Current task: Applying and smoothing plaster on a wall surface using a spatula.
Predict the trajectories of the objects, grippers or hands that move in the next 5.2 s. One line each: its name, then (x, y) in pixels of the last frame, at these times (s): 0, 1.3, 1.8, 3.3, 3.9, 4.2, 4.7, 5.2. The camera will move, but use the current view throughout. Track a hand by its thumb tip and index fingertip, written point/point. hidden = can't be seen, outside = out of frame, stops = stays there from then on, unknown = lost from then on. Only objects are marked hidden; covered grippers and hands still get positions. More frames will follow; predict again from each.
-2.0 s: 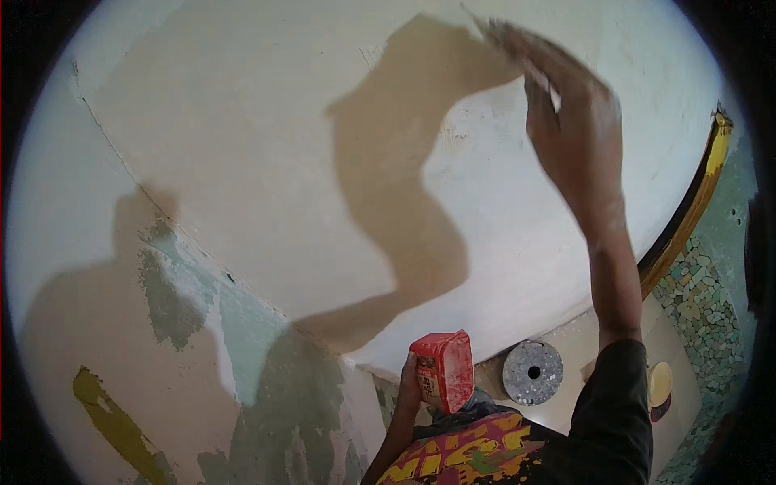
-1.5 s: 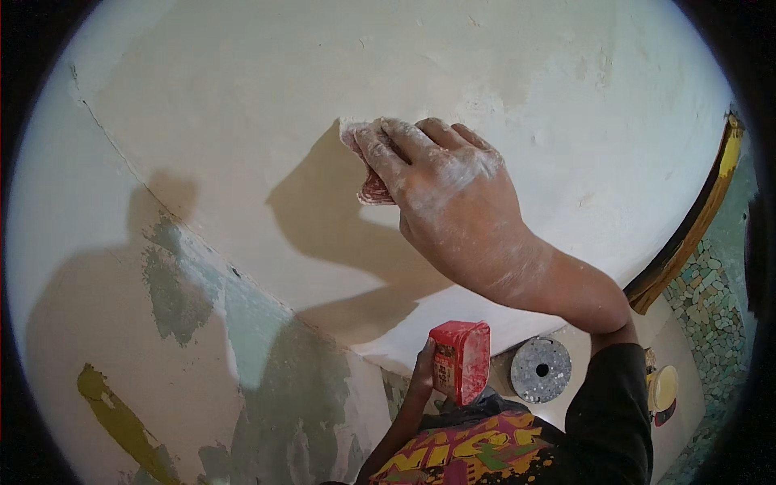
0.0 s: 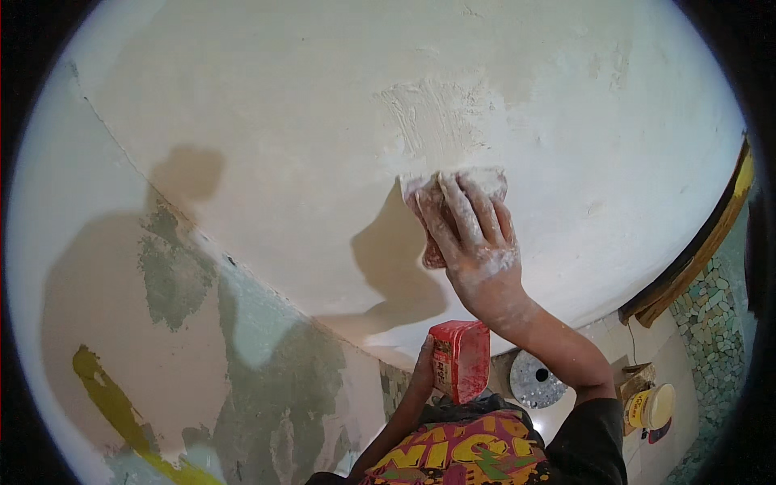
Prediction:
red plastic plaster tub: (460, 360) (465, 364) (449, 357) (432, 360) (431, 360) (433, 353) (437, 363) (435, 352)
plaster-covered red spatula: (446, 209) (524, 139) (455, 184) (458, 204) (486, 121) (400, 197) (348, 202) (466, 68)
left hand: (424, 335)/(443, 331) (433, 342)/(449, 338) (416, 334)/(432, 330) (397, 340)/(420, 337) (395, 341)/(416, 335) (398, 331)/(419, 327) stops
right hand: (447, 243)/(424, 199) (518, 180)/(525, 118) (457, 221)/(443, 165) (460, 233)/(443, 195) (495, 153)/(488, 93) (429, 225)/(393, 177) (377, 232)/(337, 183) (505, 95)/(458, 43)

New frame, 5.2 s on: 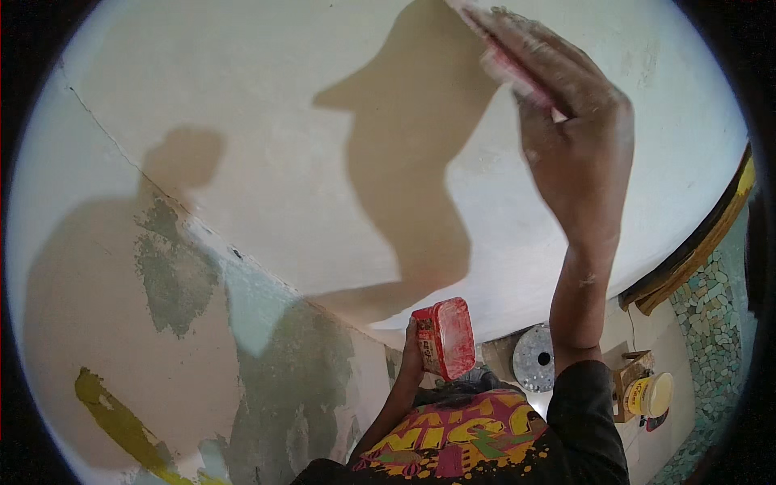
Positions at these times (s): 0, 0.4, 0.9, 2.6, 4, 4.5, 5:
red plastic plaster tub: (444, 338) (446, 346) (442, 346) (436, 358) (439, 345) (448, 346) (440, 343)
plaster-covered red spatula: (503, 55) (390, 225) (417, 186) (362, 234) (429, 188) (465, 108) (522, 180)
left hand: (409, 319)/(425, 314) (410, 314)/(427, 308) (406, 327)/(422, 321) (397, 330)/(418, 322) (405, 326)/(422, 321) (413, 327)/(431, 321) (406, 324)/(429, 318)
right hand: (540, 85)/(498, 27) (401, 253)/(370, 218) (424, 217)/(398, 187) (399, 239)/(361, 201) (446, 200)/(406, 167) (494, 118)/(447, 83) (530, 199)/(515, 162)

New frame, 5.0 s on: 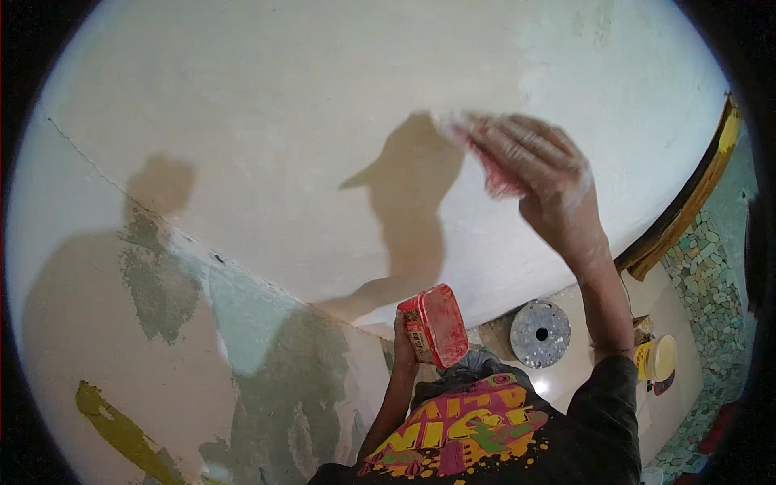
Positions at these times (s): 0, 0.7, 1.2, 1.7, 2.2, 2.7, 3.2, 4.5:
red plastic plaster tub: (433, 326) (440, 333) (447, 344) (445, 340) (420, 339) (418, 346) (399, 360) (405, 354)
plaster-covered red spatula: (487, 150) (510, 181) (407, 183) (497, 162) (437, 203) (513, 149) (425, 245) (465, 163)
left hand: (397, 311)/(419, 302) (405, 320)/(424, 311) (411, 327)/(428, 316) (407, 334)/(425, 321) (382, 338)/(400, 320) (379, 343)/(400, 324) (362, 361)/(379, 341) (368, 352)/(389, 335)
right hand: (498, 168)/(477, 133) (519, 187)/(508, 157) (444, 207)/(422, 159) (507, 188)/(498, 142) (442, 229)/(420, 202) (521, 193)/(513, 152) (444, 255)/(419, 234) (476, 197)/(455, 153)

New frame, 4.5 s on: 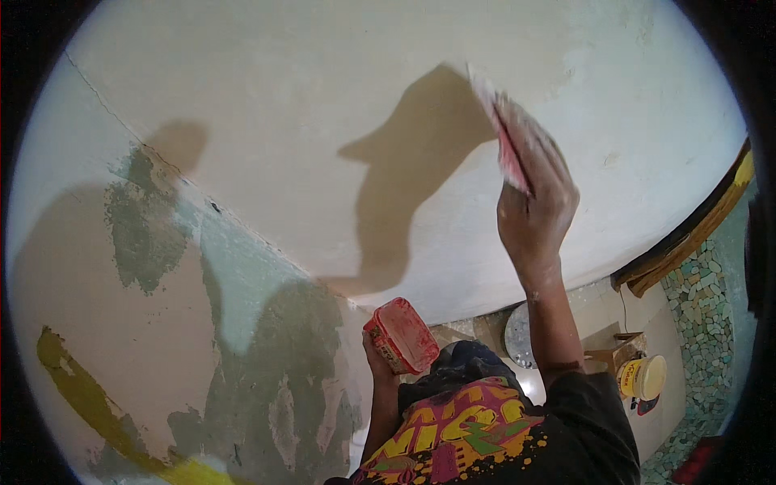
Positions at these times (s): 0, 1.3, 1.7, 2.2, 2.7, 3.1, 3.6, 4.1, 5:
red plastic plaster tub: (401, 336) (413, 313) (413, 324) (410, 321) (403, 328) (405, 319) (405, 313) (398, 316) (402, 321)
plaster-covered red spatula: (501, 127) (449, 216) (469, 186) (465, 224) (499, 177) (454, 209) (452, 223) (517, 205) (458, 234)
left hand: (362, 330)/(386, 314) (373, 304)/(397, 289) (373, 316)/(397, 301) (369, 314)/(387, 298) (361, 323)/(380, 305) (367, 308)/(382, 293) (365, 305)/(382, 290) (359, 309)/(378, 294) (362, 311)/(383, 297)
right hand: (507, 167)/(493, 114) (468, 231)/(445, 202) (471, 208)/(459, 182) (474, 244)/(458, 218) (490, 212)/(495, 176) (450, 239)/(453, 196) (457, 248)/(440, 222) (513, 232)/(520, 196) (458, 249)/(456, 217)

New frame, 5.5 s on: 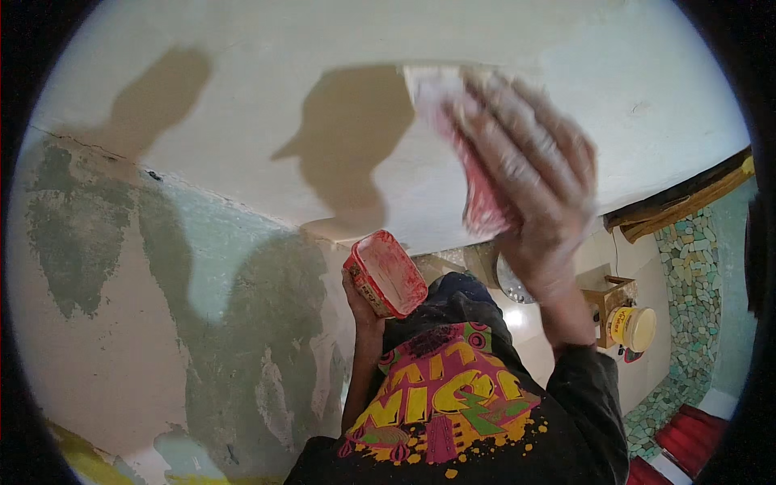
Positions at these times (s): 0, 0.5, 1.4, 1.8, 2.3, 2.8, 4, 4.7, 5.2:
red plastic plaster tub: (386, 274) (392, 277) (390, 271) (387, 268) (400, 254) (417, 247) (437, 249) (439, 243) (435, 239)
plaster-covered red spatula: (470, 139) (435, 193) (470, 167) (564, 115) hidden hidden hidden hidden hidden
left hand: (344, 267)/(364, 249) (349, 270)/(369, 252) (349, 262)/(371, 244) (349, 261)/(373, 240) (361, 246)/(382, 225) (375, 242)/(397, 221) (393, 240)/(420, 223) (400, 225)/(428, 213) (406, 205)/(430, 192)
right hand: (466, 160)/(460, 112) (448, 210)/(426, 184) (481, 186)/(465, 156) (589, 132)/(577, 106) unknown

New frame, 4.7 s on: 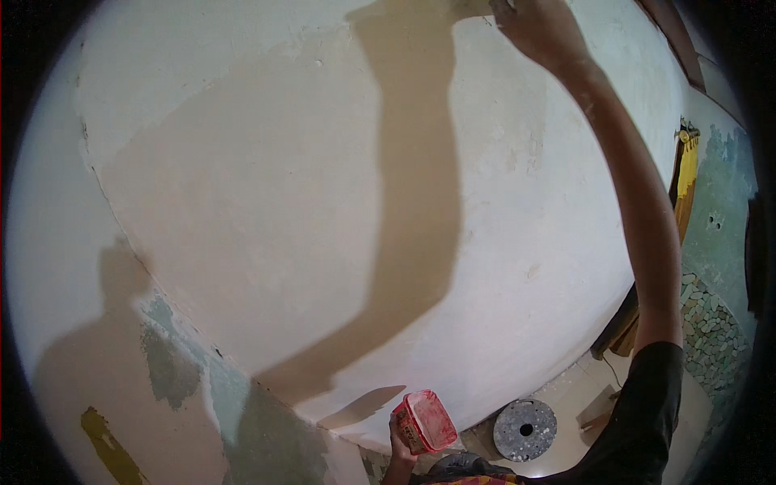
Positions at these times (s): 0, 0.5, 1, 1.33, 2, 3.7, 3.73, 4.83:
red plastic plaster tub: (424, 422) (421, 420) (429, 410) (437, 418) (422, 435) (425, 427) (425, 429) (414, 440)
plaster-covered red spatula: (500, 10) outside (439, 32) (439, 148) (559, 182) (457, 417) (457, 419) (491, 375)
left hand: (391, 413)/(412, 402) (394, 398)/(412, 386) (404, 389)/(426, 377) (408, 405)/(431, 395) (389, 425)/(410, 414) (393, 418)/(421, 407) (390, 423)/(417, 412) (373, 439)/(400, 421)
right hand: outside outside (444, 63)/(451, 21) (455, 178)/(445, 128) (560, 207)/(555, 185) (480, 426)/(457, 420) (482, 429)/(459, 423) (504, 380)/(491, 376)

